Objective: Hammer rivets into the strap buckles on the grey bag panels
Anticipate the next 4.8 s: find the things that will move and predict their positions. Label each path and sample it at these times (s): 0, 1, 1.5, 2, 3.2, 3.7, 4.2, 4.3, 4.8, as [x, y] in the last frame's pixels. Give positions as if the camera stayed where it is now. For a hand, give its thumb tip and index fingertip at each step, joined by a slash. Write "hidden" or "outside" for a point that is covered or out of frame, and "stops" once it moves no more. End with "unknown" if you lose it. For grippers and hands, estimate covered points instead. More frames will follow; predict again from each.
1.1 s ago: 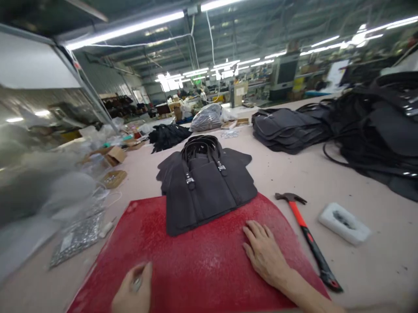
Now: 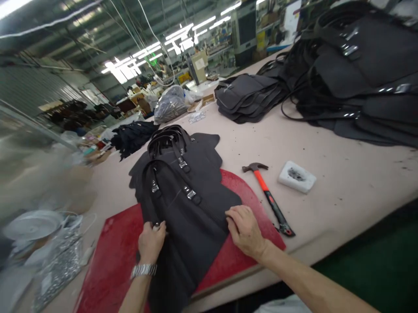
claw hammer with orange and black handle: [267, 193] [267, 192] [269, 192] [260, 187] [274, 196] [280, 202] stops
small metal rivet punch: [157, 227] [191, 217] [206, 204] [215, 204] [214, 206] [215, 207] [184, 204] [158, 232] [158, 250]
grey bag panel with buckled strap: [185, 233] [206, 249] [206, 249] [206, 249] [206, 249] [206, 249] [206, 249] [214, 247] [220, 241]
left hand: [161, 220]/[155, 226] [197, 214]/[193, 210] [209, 201]/[206, 200] [222, 206]/[219, 202] [222, 207]/[220, 204] [221, 201]/[221, 199] [195, 213]/[193, 199] [170, 225]/[168, 218] [160, 246]/[162, 243]
right hand: [230, 220]/[222, 211] [267, 196]/[274, 193] [267, 197]/[269, 194] [255, 195]/[262, 199] [269, 199]/[275, 207] [230, 218]/[226, 198] unknown

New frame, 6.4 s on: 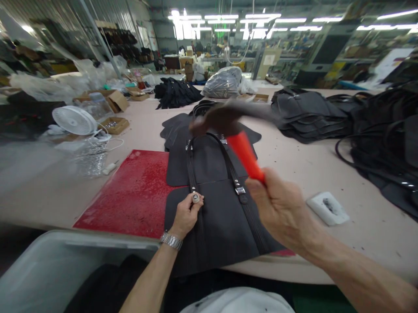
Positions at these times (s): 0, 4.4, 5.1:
claw hammer with orange and black handle: [260, 178] [292, 201] [292, 201]
small metal rivet punch: [195, 199] [194, 136] [193, 183]
grey bag panel with buckled strap: [208, 161] [208, 164] [214, 221]
left hand: [202, 202]/[202, 199] [199, 137]/[191, 137] [200, 182]/[193, 185]

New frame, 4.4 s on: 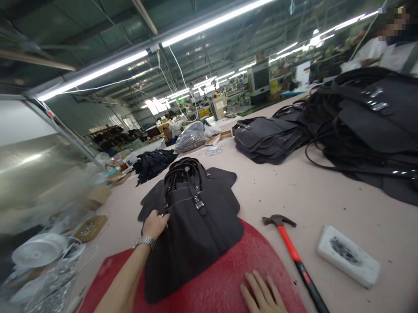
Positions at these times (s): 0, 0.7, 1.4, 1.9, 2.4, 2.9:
claw hammer with orange and black handle: [298, 262] [298, 262] [303, 262] [304, 263] [278, 282] [274, 284]
small metal rivet punch: [163, 216] [170, 292] [215, 268] [218, 269] [218, 270] [222, 274]
grey bag panel with buckled strap: [193, 237] outside outside stops
left hand: [169, 214]/[162, 216] [179, 287]/[172, 292] [220, 267]/[217, 260] [225, 274]/[222, 264] [225, 274]/[224, 267] [229, 279]/[228, 271]

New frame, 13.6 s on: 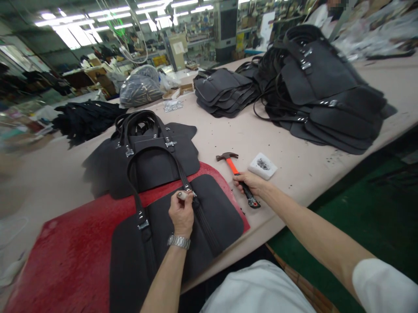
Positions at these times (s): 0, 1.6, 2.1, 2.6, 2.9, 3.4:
claw hammer with orange and black handle: [238, 176] [241, 197] [203, 190] [203, 190] [227, 195] [210, 210]
small metal rivet punch: [184, 197] [191, 200] [192, 196] [111, 233] [116, 238] [126, 237]
left hand: [191, 194]/[186, 193] [196, 201]/[196, 200] [198, 192]/[198, 191] [128, 228]/[130, 222] [119, 237]/[122, 233] [133, 233]/[131, 231]
right hand: [232, 179]/[236, 180] [246, 184]/[251, 193] [204, 215]/[196, 205] [227, 188]/[228, 178] [238, 182]/[241, 184] [231, 181]/[234, 184]

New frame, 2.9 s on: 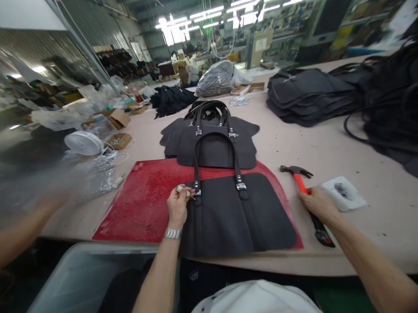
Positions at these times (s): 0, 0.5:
left hand: [185, 189]/[184, 188] [194, 191]/[190, 190]

